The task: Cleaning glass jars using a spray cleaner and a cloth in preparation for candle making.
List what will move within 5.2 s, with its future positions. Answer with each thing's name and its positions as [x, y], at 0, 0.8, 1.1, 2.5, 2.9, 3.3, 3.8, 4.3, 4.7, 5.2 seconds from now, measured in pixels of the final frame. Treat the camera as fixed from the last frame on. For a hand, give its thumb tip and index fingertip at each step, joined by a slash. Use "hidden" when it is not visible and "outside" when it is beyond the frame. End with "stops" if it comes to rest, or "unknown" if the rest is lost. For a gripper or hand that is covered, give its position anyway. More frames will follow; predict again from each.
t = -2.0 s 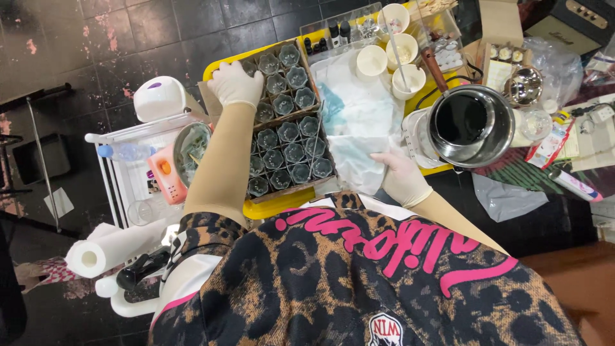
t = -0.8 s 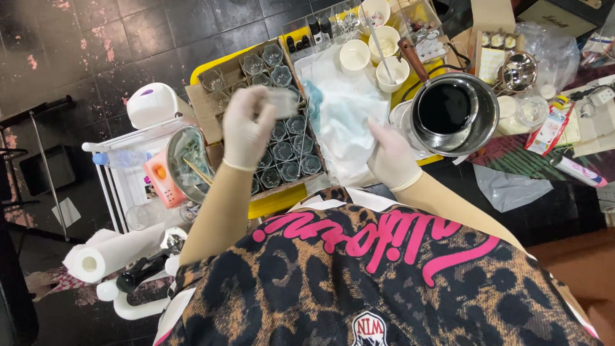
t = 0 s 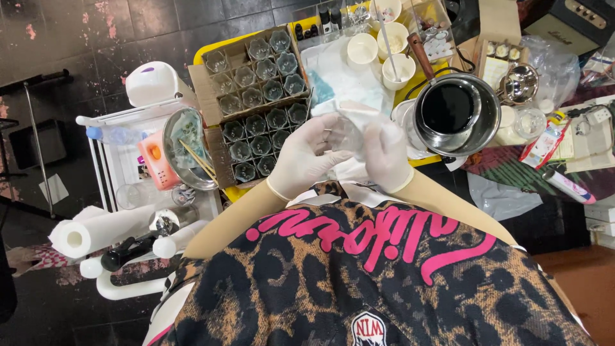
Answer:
white cloth with blue stains: [363, 123] [371, 150] [365, 133] [347, 144] [358, 125] [356, 138] [380, 108] [337, 126] [346, 142] [365, 147]
small hexagonal glass jar: [340, 133] [342, 131] [347, 144] hidden [326, 133] [326, 127] [322, 126] [325, 142] [323, 135] [243, 63]
left hand: [346, 157]/[343, 120] [345, 155]/[319, 90] [342, 156]/[351, 124] [328, 144]/[340, 129] [333, 148]/[334, 118] [335, 139]/[321, 105] [330, 135]/[321, 115] [340, 161]/[334, 136] [329, 148]/[322, 118] [263, 74]/[238, 57]
right hand: [370, 129]/[354, 106] [369, 137]/[357, 116] [398, 107]/[358, 102] [357, 168]/[341, 150] [371, 137]/[366, 116] [364, 138]/[345, 120] [377, 130]/[373, 108] [349, 139]/[332, 119] [367, 127]/[337, 124] [387, 148]/[363, 138]

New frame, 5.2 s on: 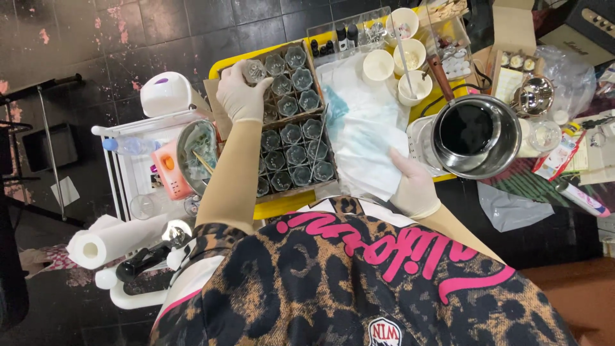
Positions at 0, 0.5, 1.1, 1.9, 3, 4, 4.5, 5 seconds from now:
white cloth with blue stains: [371, 156] [372, 154] [367, 158] [367, 125] [364, 137] [371, 125] [377, 139] [376, 138]
small hexagonal glass jar: [274, 64] [274, 64] [271, 60] [316, 102] [337, 131] [373, 165] [353, 140] [355, 147]
left hand: [271, 81]/[248, 64] [271, 75]/[241, 64] [282, 68]/[264, 70] [307, 108]/[313, 94] [348, 146]/[345, 117] [370, 180]/[372, 144] [358, 147]/[360, 131] [359, 166]/[362, 131]
right hand: [393, 157]/[369, 146] [386, 159]/[372, 149] [382, 163]/[370, 156] [377, 138]/[370, 121] [365, 166]/[357, 138] [404, 113]/[366, 106] [377, 153]/[366, 125] [397, 119]/[365, 113]

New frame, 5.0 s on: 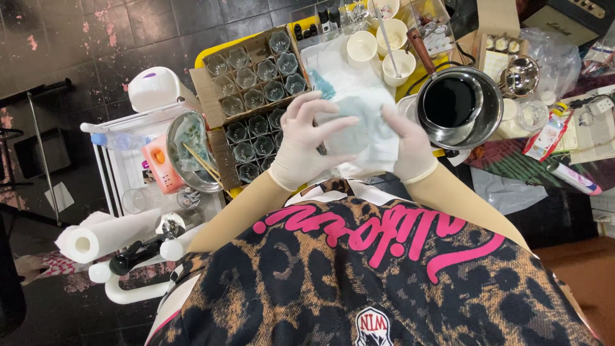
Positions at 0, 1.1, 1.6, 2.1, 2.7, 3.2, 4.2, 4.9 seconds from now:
white cloth with blue stains: [367, 127] [352, 124] [346, 144] [357, 146] [355, 148] [347, 153] [358, 108] [359, 118]
small hexagonal glass jar: [342, 136] [329, 133] [271, 86] [253, 53] stops
small hexagonal glass jar: [280, 42] [280, 42] [280, 42] [280, 42] [280, 42] [271, 38] [319, 97] [336, 114]
left hand: [350, 157]/[351, 120] [343, 157]/[317, 98] [288, 98]/[264, 71] [270, 63]/[243, 49] [267, 59]/[241, 53] [283, 52]/[265, 50] [330, 119]/[322, 93] [341, 134]/[339, 108]
right hand: [387, 106]/[355, 102] [357, 138]/[338, 123] [354, 146]/[340, 133] [375, 142]/[367, 139] [373, 150]/[366, 138] [367, 143]/[355, 141] [367, 115]/[351, 103] [353, 153]/[345, 128]

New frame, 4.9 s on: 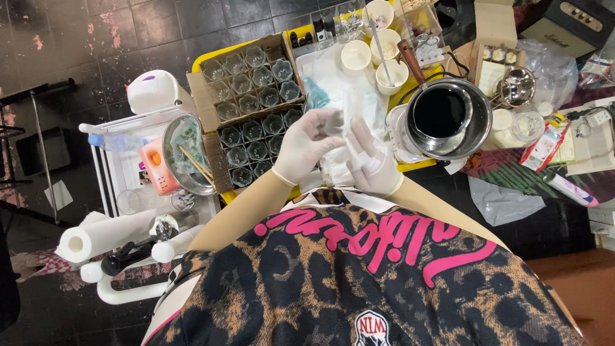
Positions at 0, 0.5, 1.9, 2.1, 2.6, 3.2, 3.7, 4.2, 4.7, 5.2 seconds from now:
white cloth with blue stains: [357, 125] [370, 129] [359, 121] [362, 125] [347, 134] [353, 132] hidden hidden hidden [353, 152]
small hexagonal glass jar: [332, 124] [343, 131] [336, 126] [328, 124] [322, 112] [319, 99] [276, 49] stops
left hand: [339, 140]/[338, 114] [353, 151]/[337, 93] [342, 146]/[343, 112] [335, 139]/[333, 105] [319, 130]/[322, 92] [328, 117]/[315, 85] [288, 56]/[268, 38] [285, 60]/[265, 39] [296, 78]/[270, 68] [291, 74]/[270, 67]
right hand: [351, 159]/[343, 134] [380, 133]/[380, 118] [363, 132]/[356, 106] [372, 132]/[356, 118] [355, 137]/[344, 113] [377, 120]/[340, 116] unknown

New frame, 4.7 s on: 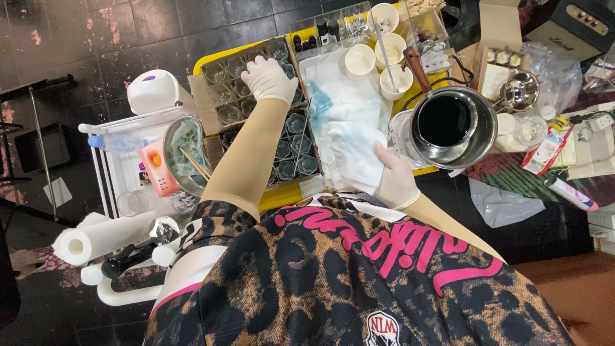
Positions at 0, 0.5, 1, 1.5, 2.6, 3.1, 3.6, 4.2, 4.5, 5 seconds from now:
white cloth with blue stains: hidden [353, 154] [373, 126] [368, 139] [407, 185] [448, 177] [410, 155] [331, 124] [328, 135] [330, 127]
small hexagonal glass jar: [286, 71] [281, 66] [326, 122] [340, 135] [453, 122] [461, 113] [426, 110] [329, 130] [319, 127] [323, 137]
left hand: [297, 79]/[272, 68] [293, 74]/[272, 67] [319, 126]/[318, 100] [341, 150]/[337, 113] [400, 141]/[408, 105] [415, 135]/[415, 102] [386, 134]/[380, 101] [329, 139]/[324, 122] [306, 126]/[314, 115] [333, 151]/[324, 128]

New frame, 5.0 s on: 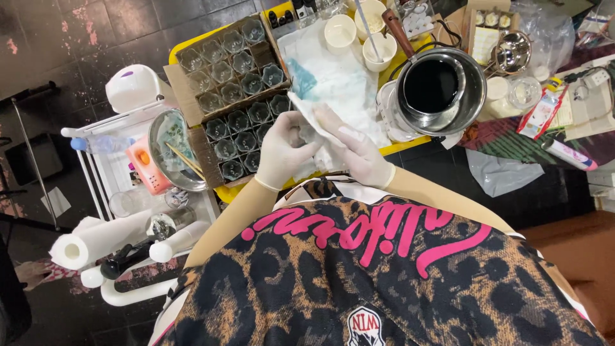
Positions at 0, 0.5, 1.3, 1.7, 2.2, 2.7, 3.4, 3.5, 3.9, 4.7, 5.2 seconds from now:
white cloth with blue stains: [315, 119] [336, 128] [334, 152] [303, 135] [326, 138] [332, 148] [346, 148] [346, 150] [345, 147] [340, 152] [318, 124]
small hexagonal glass jar: [304, 132] [318, 138] [312, 150] [298, 146] [296, 128] [308, 135] [261, 56] stops
small hexagonal glass jar: [272, 75] [272, 75] [272, 75] [272, 75] [272, 75] [272, 75] [272, 75] [272, 75] [272, 75] [272, 78] [294, 113]
left hand: [321, 143]/[310, 119] [332, 155]/[321, 127] [320, 159]/[313, 139] [312, 152]/[307, 133] [297, 144]/[295, 124] [326, 163]/[332, 136] [276, 66]/[252, 51] [278, 69]/[253, 56] [276, 81]/[255, 71] [280, 84]/[251, 74] [300, 122]/[295, 116]
right hand: [338, 138]/[319, 115] [351, 120]/[329, 116] [338, 120]/[320, 130] [324, 154]/[304, 135] [342, 138]/[321, 126] [345, 115]/[319, 122] [372, 127]/[351, 127] [373, 129]/[352, 126] [372, 124]/[348, 122] [367, 128]/[343, 131] [333, 129]/[316, 113]

